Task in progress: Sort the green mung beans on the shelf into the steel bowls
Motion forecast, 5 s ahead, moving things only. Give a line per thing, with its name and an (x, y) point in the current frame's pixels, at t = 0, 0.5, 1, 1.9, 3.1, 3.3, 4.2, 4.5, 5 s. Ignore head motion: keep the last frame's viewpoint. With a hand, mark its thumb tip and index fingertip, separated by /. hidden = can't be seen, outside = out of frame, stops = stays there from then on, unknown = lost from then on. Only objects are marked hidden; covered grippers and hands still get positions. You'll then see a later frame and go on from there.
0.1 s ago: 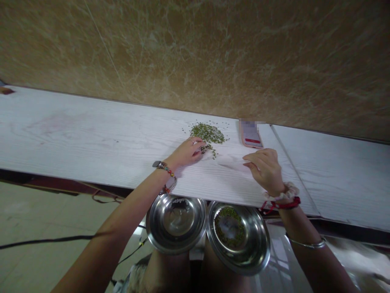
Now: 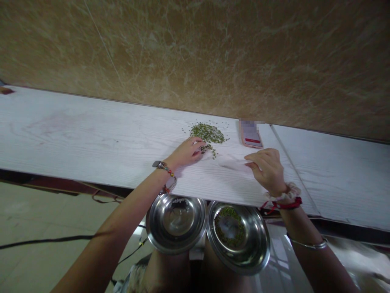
translucent plastic scraper: (233, 162) (233, 166) (245, 161) (249, 163) (199, 168) (194, 180) (190, 179) (186, 191) (229, 150)
left hand: (200, 152)/(206, 146) (200, 152)/(206, 146) (196, 150)/(203, 144) (179, 154)/(183, 143) (159, 154)/(160, 146) (158, 154)/(160, 146) (158, 154)/(160, 146) (158, 154)/(162, 149) (179, 152)/(182, 142)
right hand: (245, 160)/(242, 160) (246, 164)/(241, 166) (252, 161)/(251, 162) (241, 161)/(244, 168) (204, 169)/(207, 172) (198, 184)/(201, 185) (194, 184)/(197, 186) (195, 195)/(195, 192) (240, 148)/(236, 147)

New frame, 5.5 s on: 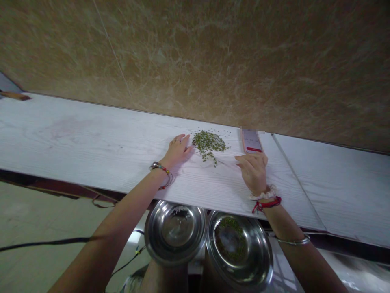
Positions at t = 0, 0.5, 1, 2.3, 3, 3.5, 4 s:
right hand: (237, 161)/(231, 160) (238, 164)/(233, 164) (236, 165)/(233, 165) (243, 164)/(239, 165) (240, 165)/(236, 165) (232, 166)/(229, 164) (236, 166)/(232, 165)

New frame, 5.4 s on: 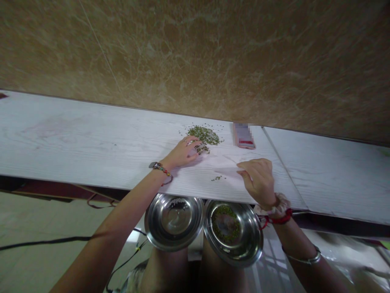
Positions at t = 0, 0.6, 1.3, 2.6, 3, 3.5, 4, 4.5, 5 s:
translucent plastic scraper: (227, 168) (224, 183) (237, 208) (220, 148) (221, 150) (220, 153) (220, 154) stops
left hand: (198, 154)/(202, 144) (198, 154)/(202, 144) (200, 157)/(205, 148) (190, 147)/(193, 137) stops
right hand: (238, 168)/(235, 169) (235, 181)/(233, 183) (253, 210)/(248, 209) (227, 146)/(225, 146) (228, 146)/(226, 147) (228, 149)/(227, 149) (227, 150)/(226, 150) stops

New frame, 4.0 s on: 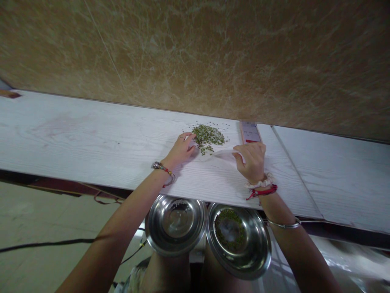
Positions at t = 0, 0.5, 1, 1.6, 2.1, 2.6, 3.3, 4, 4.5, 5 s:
translucent plastic scraper: (225, 155) (223, 154) (222, 156) (220, 157) (220, 158) (229, 155) (207, 166) (210, 167) (168, 195) (193, 171)
left hand: (193, 147)/(197, 137) (193, 147)/(196, 136) (193, 147)/(196, 136) (193, 147)/(196, 136) (193, 147)/(196, 136) (193, 147)/(196, 136) (173, 151)/(175, 142) (157, 151)/(159, 143) stops
right hand: (233, 151)/(231, 151) (232, 151)/(230, 151) (231, 152)/(229, 152) (228, 153)/(225, 153) (229, 155)/(226, 154) (239, 154)/(237, 152) (214, 166)/(214, 167) (213, 168)/(216, 172) (174, 198)/(178, 201) (203, 172)/(203, 171)

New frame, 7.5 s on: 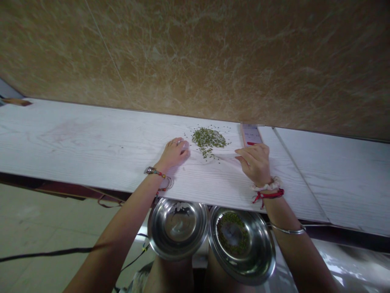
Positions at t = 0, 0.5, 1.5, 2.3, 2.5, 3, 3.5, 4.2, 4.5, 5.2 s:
translucent plastic scraper: (227, 157) (229, 155) (232, 158) (230, 163) (229, 163) (231, 161) (234, 162) (243, 195) (249, 220) (225, 162)
left hand: (186, 151)/(186, 144) (186, 150)/(187, 144) (186, 151)/(187, 144) (186, 151)/(187, 144) (186, 151)/(187, 144) (186, 150)/(187, 144) (186, 151)/(188, 144) (201, 174)/(209, 164) (201, 174)/(209, 166) (192, 156)/(199, 151)
right hand: (236, 155)/(233, 155) (237, 153)/(235, 152) (240, 155)/(239, 156) (237, 160)/(236, 159) (236, 160)/(234, 159) (238, 158)/(237, 158) (241, 158)/(239, 158) (257, 193)/(254, 195) (269, 220)/(264, 220) (233, 161)/(232, 160)

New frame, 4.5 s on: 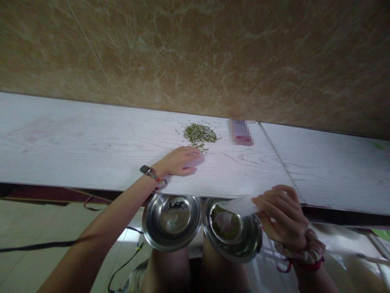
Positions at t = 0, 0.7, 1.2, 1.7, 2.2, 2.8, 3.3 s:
translucent plastic scraper: (239, 206) (216, 156) (219, 148) (215, 149) (217, 155) (221, 158) (227, 160)
left hand: (194, 169)/(201, 160) (184, 151)/(191, 147) stops
right hand: (257, 204)/(252, 204) (223, 154)/(223, 153) (226, 147)/(225, 146) (220, 147)/(218, 147) (223, 152)/(221, 152) (228, 155)/(225, 155) (236, 156)/(235, 156)

